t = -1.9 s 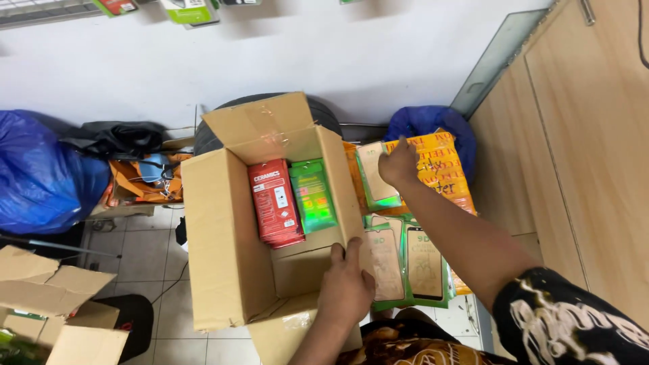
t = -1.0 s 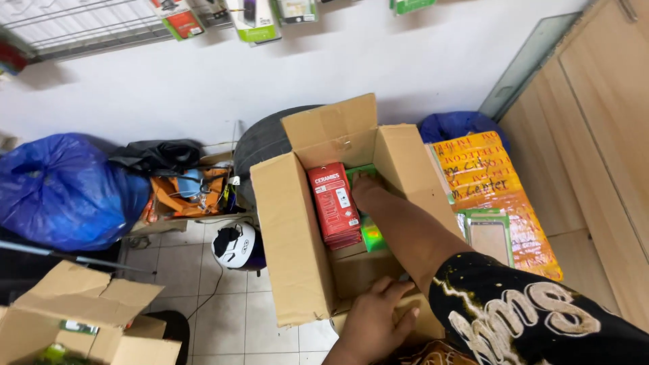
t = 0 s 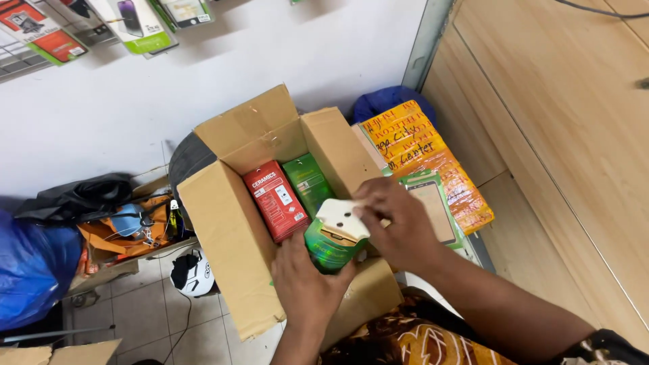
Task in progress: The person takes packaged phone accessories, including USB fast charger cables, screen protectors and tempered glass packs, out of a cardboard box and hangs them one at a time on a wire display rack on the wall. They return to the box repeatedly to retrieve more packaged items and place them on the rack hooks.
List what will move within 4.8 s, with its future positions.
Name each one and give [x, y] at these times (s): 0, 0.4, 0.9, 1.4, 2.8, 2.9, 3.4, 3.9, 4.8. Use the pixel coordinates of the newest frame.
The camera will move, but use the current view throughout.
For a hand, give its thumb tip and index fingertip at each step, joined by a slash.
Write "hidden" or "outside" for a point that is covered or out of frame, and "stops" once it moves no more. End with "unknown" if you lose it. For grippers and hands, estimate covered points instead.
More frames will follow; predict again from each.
green screen protector sleeve: [333, 241] [342, 250] [356, 271] [393, 293] [473, 211] stops
tan-backed screen protector: [337, 237] [359, 241] [385, 217] [488, 157] [462, 198] stops
green screen protector sleeve: [309, 182] [309, 182] [309, 182] [309, 182] [309, 182] [309, 182] [307, 180] [302, 185] [319, 272]
left hand: [350, 258]/[303, 224] [363, 263]/[328, 227] [377, 281]/[330, 238] [406, 269]/[407, 244] [382, 250]/[358, 229] [369, 252]/[352, 236] [346, 272]/[331, 264] [331, 270]/[319, 261] [296, 271]/[338, 251]
right hand: [356, 217]/[360, 203] [371, 250]/[364, 237] [418, 195]/[411, 193] [530, 112]/[526, 89] [470, 166]/[485, 146] [458, 154]/[467, 135] [312, 226]/[318, 194] [306, 206]/[318, 180] [338, 244]/[328, 209]

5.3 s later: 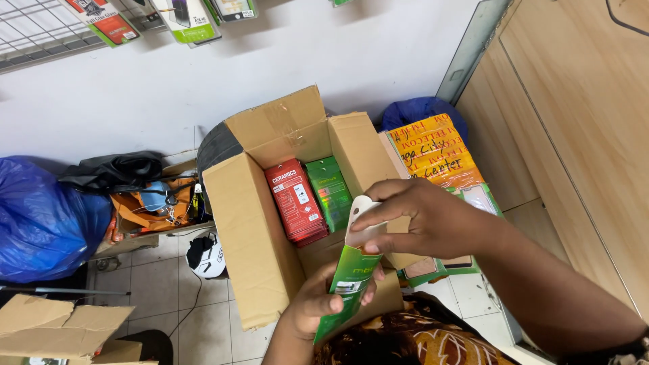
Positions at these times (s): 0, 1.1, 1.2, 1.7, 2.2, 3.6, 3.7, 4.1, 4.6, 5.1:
green screen protector sleeve: [350, 276] [355, 284] [357, 279] [379, 288] [451, 247] [507, 206] [509, 205] [492, 204] stops
tan-backed screen protector: hidden [380, 214] [379, 203] [414, 243] [435, 225] [499, 191] [500, 191] [485, 194] stops
green screen protector sleeve: [330, 193] [330, 193] [330, 193] [330, 193] [330, 193] [344, 179] [347, 178] [376, 177] [372, 216] [360, 227]
left hand: [336, 304]/[376, 273] [333, 297]/[381, 266] [334, 287]/[384, 266] [371, 278]/[401, 261] [434, 234]/[432, 221] [362, 202]/[362, 206] [363, 204]/[361, 204] [380, 219]/[372, 208] [387, 259]/[329, 220] [363, 260]/[328, 218]
right hand: [372, 254]/[356, 231] [400, 185]/[397, 186] [395, 196]/[387, 163] [407, 203]/[401, 180] [451, 225]/[441, 191] [506, 203]/[514, 182] [506, 203]/[514, 183] [504, 182]/[514, 165] [394, 191]/[390, 170] [395, 208]/[391, 194]

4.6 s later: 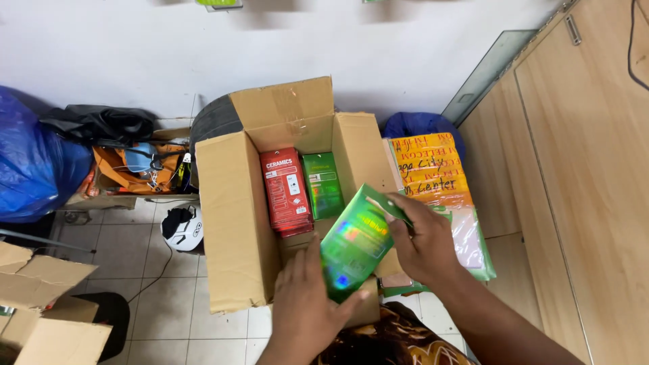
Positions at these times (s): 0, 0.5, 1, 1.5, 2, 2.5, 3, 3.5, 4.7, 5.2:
green screen protector sleeve: [357, 241] [343, 253] [342, 263] [341, 289] [331, 299] [354, 285] [473, 241] [462, 252] stops
tan-backed screen protector: hidden [369, 249] [365, 257] [385, 229] [381, 257] [352, 273] [480, 231] [460, 243] stops
green screen protector sleeve: [322, 186] [322, 186] [322, 186] [322, 186] [322, 186] [322, 186] [322, 186] [322, 186] [316, 172] [305, 177]
left hand: [362, 289]/[312, 235] [337, 284]/[311, 234] [328, 288]/[317, 237] [345, 295]/[334, 243] [342, 285]/[348, 233] [350, 254]/[326, 207] [355, 279]/[335, 241] [330, 284]/[319, 255] [281, 290]/[283, 278] [291, 283]/[294, 271]
right hand: [386, 221]/[387, 197] [384, 241]/[383, 225] [369, 269]/[366, 264] [430, 207]/[417, 206] [410, 204]/[403, 194] [374, 254]/[378, 227] [502, 226]/[501, 214] [418, 188]/[430, 167] [319, 189]/[326, 186] [315, 196]/[319, 198]

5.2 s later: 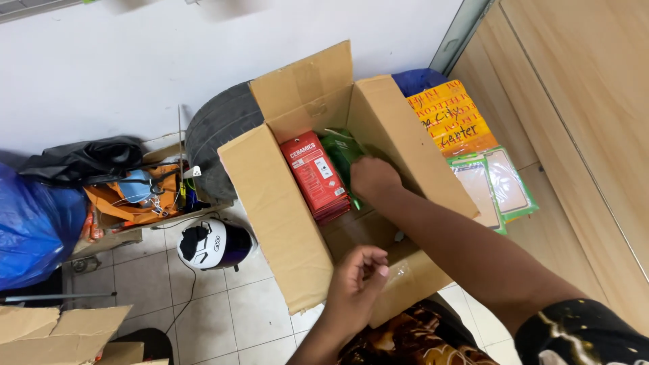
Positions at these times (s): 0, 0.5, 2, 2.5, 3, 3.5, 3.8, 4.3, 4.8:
green screen protector sleeve: [343, 162] [373, 242] [468, 264] [473, 260] [480, 248] [565, 158] [524, 181] [518, 190] [518, 190]
black-framed screen protector: hidden hidden [516, 187] [619, 120] [479, 237] [568, 148] [521, 173] [513, 184] [513, 184]
green screen protector sleeve: hidden [361, 181] [361, 181] [361, 181] [361, 181] [361, 181] [361, 181] [360, 199] [354, 191]
left hand: [387, 270]/[384, 257] [356, 225]/[393, 215] [472, 270]/[494, 231] [467, 264]/[490, 224] [461, 239]/[455, 220] [455, 233]/[443, 211] [467, 234]/[458, 220] [416, 245]/[410, 243] [405, 258]/[400, 260]
right hand: [361, 178]/[364, 180] [393, 294]/[384, 237] [541, 169]/[536, 156] [612, 79]/[620, 40] [502, 198]/[508, 171] [582, 140]/[576, 126] [537, 168]/[548, 150] [340, 173]/[339, 157] [345, 168]/[343, 151]

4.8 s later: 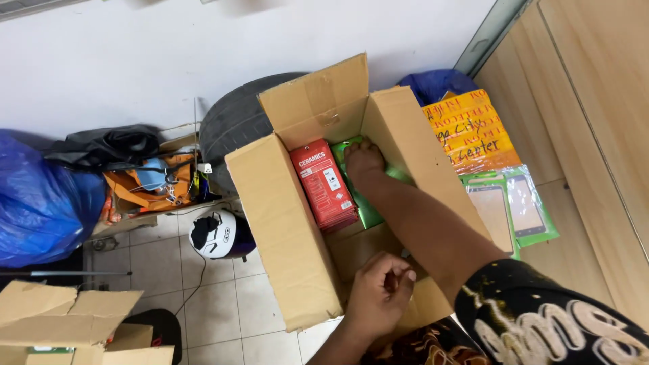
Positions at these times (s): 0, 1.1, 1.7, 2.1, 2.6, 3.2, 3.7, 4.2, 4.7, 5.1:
green screen protector sleeve: [363, 193] [449, 252] [473, 252] [567, 310] [583, 278] [549, 185] [543, 178] [543, 178] hidden hidden
tan-backed screen protector: hidden [501, 255] [578, 226] [630, 199] [593, 266] [550, 175] [535, 178] [535, 178] [535, 178] hidden
screen protector with green backing pack: [439, 129] [439, 129] [439, 129] [439, 129] [439, 129] [439, 129] [424, 124] [419, 119] [542, 160] [511, 183]
left hand: [411, 273]/[406, 275] [442, 262]/[415, 220] [463, 268]/[413, 223] [504, 273]/[464, 208] [491, 236]/[471, 203] [453, 252]/[424, 217] [434, 270]/[408, 239] [431, 270]/[410, 246] [430, 260]/[414, 241] [438, 258]/[421, 241]
right hand: [355, 168]/[353, 151] [481, 245]/[473, 223] [524, 205]/[519, 205] [561, 176]/[573, 147] [507, 229]/[514, 180] [542, 158]/[540, 151] [421, 143]/[436, 134] [421, 143]/[437, 133] [556, 172]/[555, 161] [528, 194]/[538, 173]

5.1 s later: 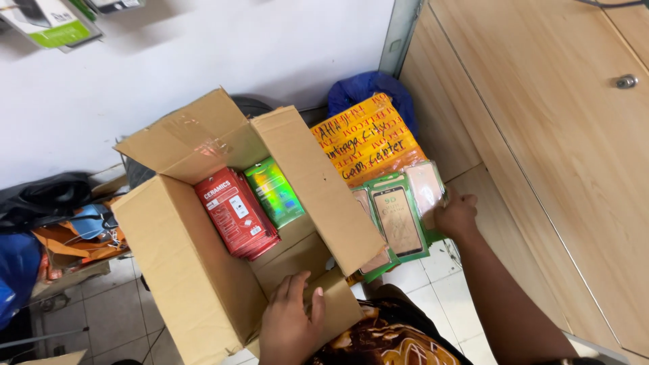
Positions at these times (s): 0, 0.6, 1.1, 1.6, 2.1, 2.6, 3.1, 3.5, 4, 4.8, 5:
green screen protector sleeve: [275, 192] [275, 192] [277, 209] [261, 208] [273, 271] [265, 296] [283, 291] [306, 357] [349, 315] [436, 203] [433, 201]
tan-backed screen protector: hidden hidden hidden hidden hidden [277, 293] [318, 250] [383, 207] [350, 315] [435, 193] [432, 191]
screen protector with green backing pack: [426, 198] [411, 225] [411, 225] [411, 225] [411, 225] [411, 225] [411, 225] [411, 225] [411, 225] hidden hidden
left hand: [319, 290]/[306, 272] [304, 297]/[287, 280] [298, 314]/[284, 301] [272, 299]/[252, 275] [289, 294]/[233, 249] [294, 298]/[237, 276] [317, 318]/[237, 276] [308, 325]/[293, 283] [332, 282]/[311, 241] [347, 267]/[327, 240] [348, 269]/[329, 243]
right hand: [441, 208]/[450, 187] [258, 208]/[254, 175] [275, 207]/[262, 172] [265, 200]/[267, 193] [283, 268]/[271, 252] [280, 317]/[274, 296] [352, 239]/[350, 237] [446, 144]/[441, 139] [356, 265]/[363, 226] [443, 187]/[451, 165] [430, 193]/[446, 172]

